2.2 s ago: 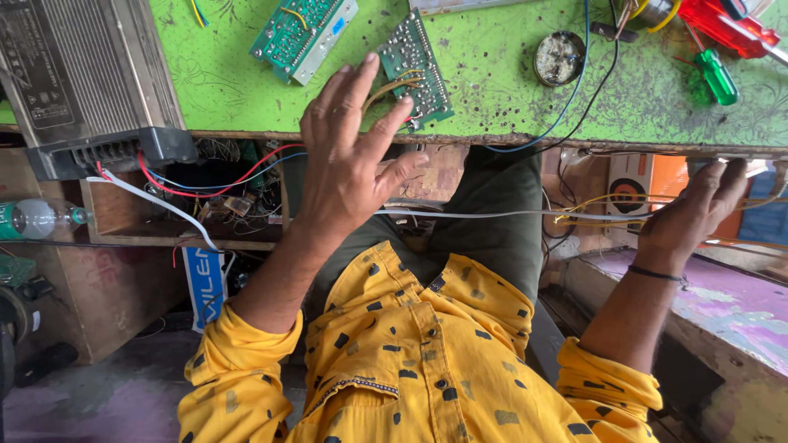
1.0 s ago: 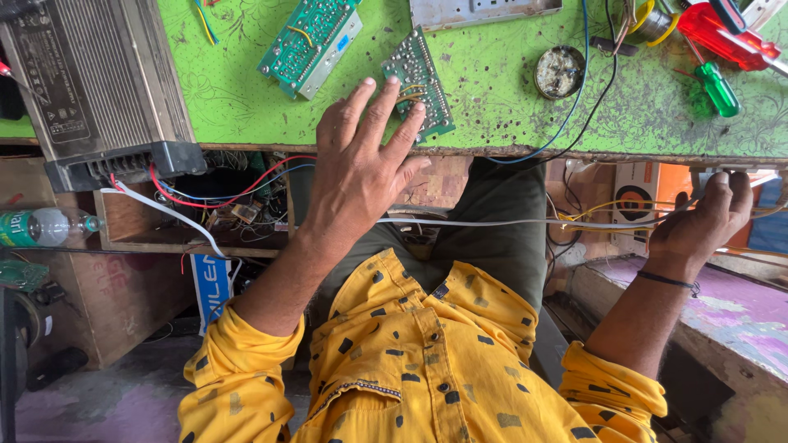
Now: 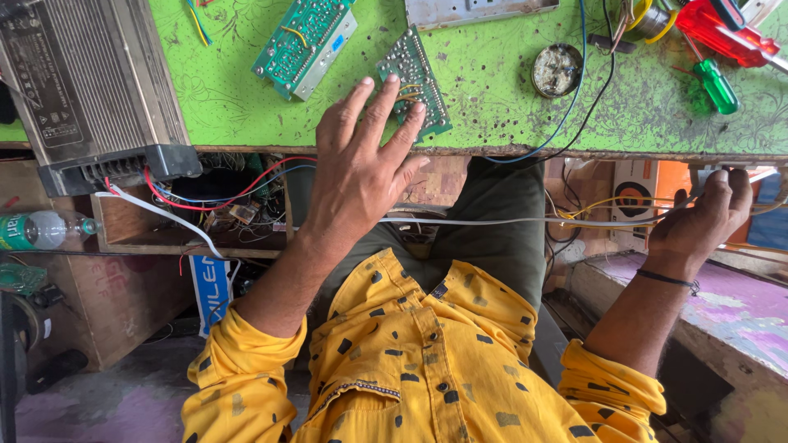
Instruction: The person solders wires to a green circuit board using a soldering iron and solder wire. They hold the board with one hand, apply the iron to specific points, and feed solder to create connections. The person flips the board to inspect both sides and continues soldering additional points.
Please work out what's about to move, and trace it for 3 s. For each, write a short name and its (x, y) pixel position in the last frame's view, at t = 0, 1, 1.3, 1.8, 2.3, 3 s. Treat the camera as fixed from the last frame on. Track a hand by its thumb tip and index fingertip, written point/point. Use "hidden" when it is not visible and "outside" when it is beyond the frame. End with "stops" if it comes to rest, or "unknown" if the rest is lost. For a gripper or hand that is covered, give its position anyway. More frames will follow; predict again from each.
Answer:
green circuit board with orange capacitors: (416, 82) (420, 86) (413, 88) (407, 83) (406, 98) (404, 111)
yellow-brown wire: (406, 92) (413, 97) (399, 104) (382, 112) (389, 116) (392, 126)
left hand: (428, 163)/(421, 109) (422, 151)/(422, 109) (406, 157)/(382, 73) (398, 132)/(386, 64) (392, 128)/(380, 88) (385, 128)/(378, 111)
right hand: (733, 166)/(749, 146) (574, 190)/(636, 163) (409, 162)/(421, 94) (408, 165)/(433, 89) (409, 163)/(445, 92) (411, 161)/(427, 93)

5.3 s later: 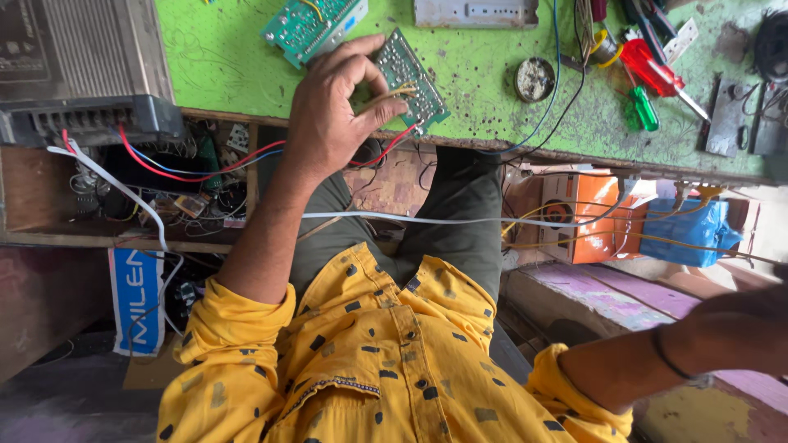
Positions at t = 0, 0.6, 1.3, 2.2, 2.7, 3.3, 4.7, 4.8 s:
blue soldering iron: hidden (624, 142) (556, 153) (549, 146) (563, 134) (551, 135) (549, 175) (549, 173)
yellow-brown wire: (394, 94) (394, 91) (403, 87) (403, 85) (403, 82) (405, 82) (392, 132) (392, 129)
left hand: (403, 109)/(374, 97) (402, 98)/(388, 88) (399, 90)/(387, 82) (398, 88)/(384, 80) (398, 83)/(386, 73) (400, 86)/(386, 75) (410, 139)/(400, 122) (411, 136)/(399, 122)
right hand: outside (609, 119)/(624, 125) (539, 139)/(561, 132) (536, 137)/(557, 129) (559, 128)/(578, 116) (545, 127)/(564, 119) (542, 169)/(556, 165) (544, 167)/(558, 163)

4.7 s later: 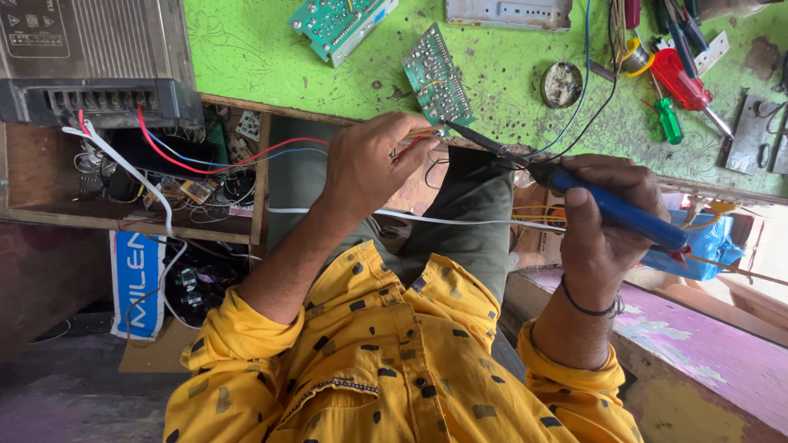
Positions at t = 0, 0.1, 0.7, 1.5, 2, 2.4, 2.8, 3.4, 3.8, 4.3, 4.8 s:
blue soldering iron: (579, 191) (579, 189) (583, 179) (579, 197) (570, 197) (575, 192) (561, 196) (555, 218) (557, 263) (503, 268) (541, 270)
red and blue wire pair: (244, 161) (244, 162) (244, 163) (246, 162) (246, 164) (247, 165) (242, 171) (240, 193) (213, 208) (192, 184) (177, 186)
yellow-brown wire: (416, 135) (417, 132) (413, 124) (409, 129) (410, 135) (411, 137) (406, 138) (401, 152) (350, 191) (285, 242) (285, 242)
left hand: (435, 144)/(426, 126) (435, 141)/(424, 125) (435, 139)/(422, 134) (430, 143)/(422, 132) (431, 144)/(426, 136) (432, 144)/(432, 136) (428, 143)/(429, 137) (423, 149)/(428, 144) (361, 160)/(360, 150) (353, 82)/(337, 87) unknown
right hand: (573, 185)/(585, 180) (576, 182)/(588, 178) (589, 174)/(589, 173) (598, 196)/(591, 190) (583, 197)/(577, 191) (590, 190)/(589, 187) (574, 193)/(581, 193) (562, 208)/(561, 211) (558, 269)/(578, 257) (482, 287)/(527, 277) (523, 305)/(578, 292)

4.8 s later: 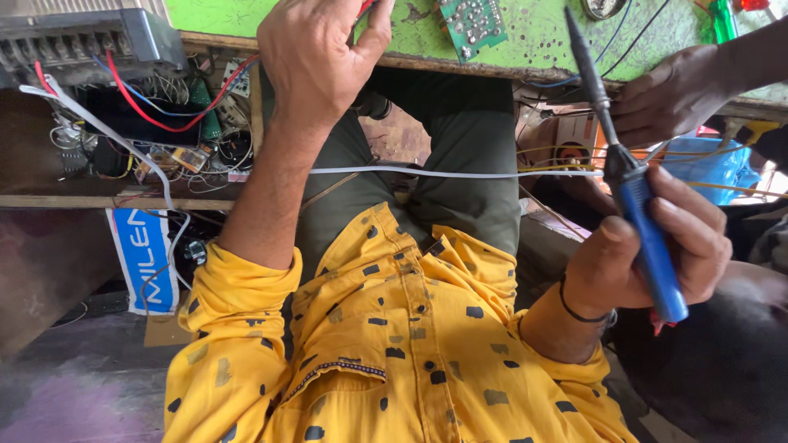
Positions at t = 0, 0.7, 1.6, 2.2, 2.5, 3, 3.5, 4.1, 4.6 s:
green circuit board with orange capacitors: (472, 22) (472, 22) (472, 22) (472, 22) outside (417, 1) (333, 24) (333, 36) (321, 26)
blue soldering iron: (630, 187) (500, 206) (559, 89) (486, 8) outside outside (496, 11) stops
red and blue wire pair: (209, 125) (187, 130) (184, 117) (144, 96) stops
right hand: (617, 226)/(668, 208) (452, 230)/(482, 229) (515, 113)/(531, 102) (439, 29)/(455, 21) (438, 29)/(455, 17) (473, 38)/outside (455, 28)/(466, 12) (456, 27)/(464, 17) (459, 28)/(464, 19)

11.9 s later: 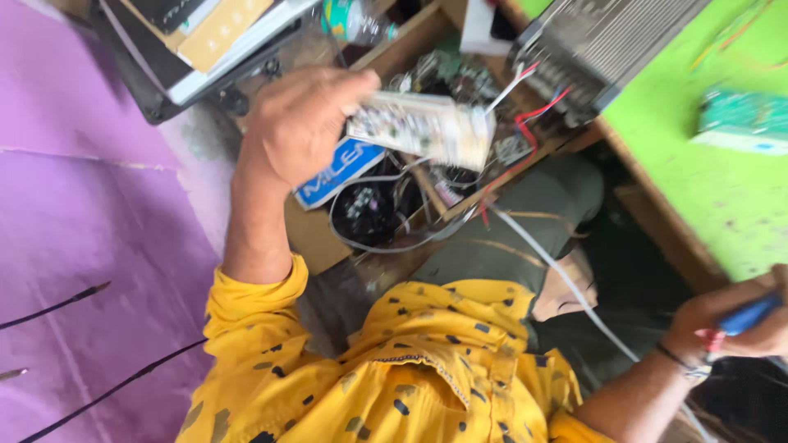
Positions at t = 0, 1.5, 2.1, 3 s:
green circuit board with orange capacitors: (419, 128) (450, 166) (470, 187) (482, 194)
blue soldering iron: (751, 314) (782, 295) (781, 298) (775, 305)
left hand: (357, 97)/(369, 75) (443, 89)/(459, 93) (492, 132)/(529, 114) (507, 138)/(506, 159)

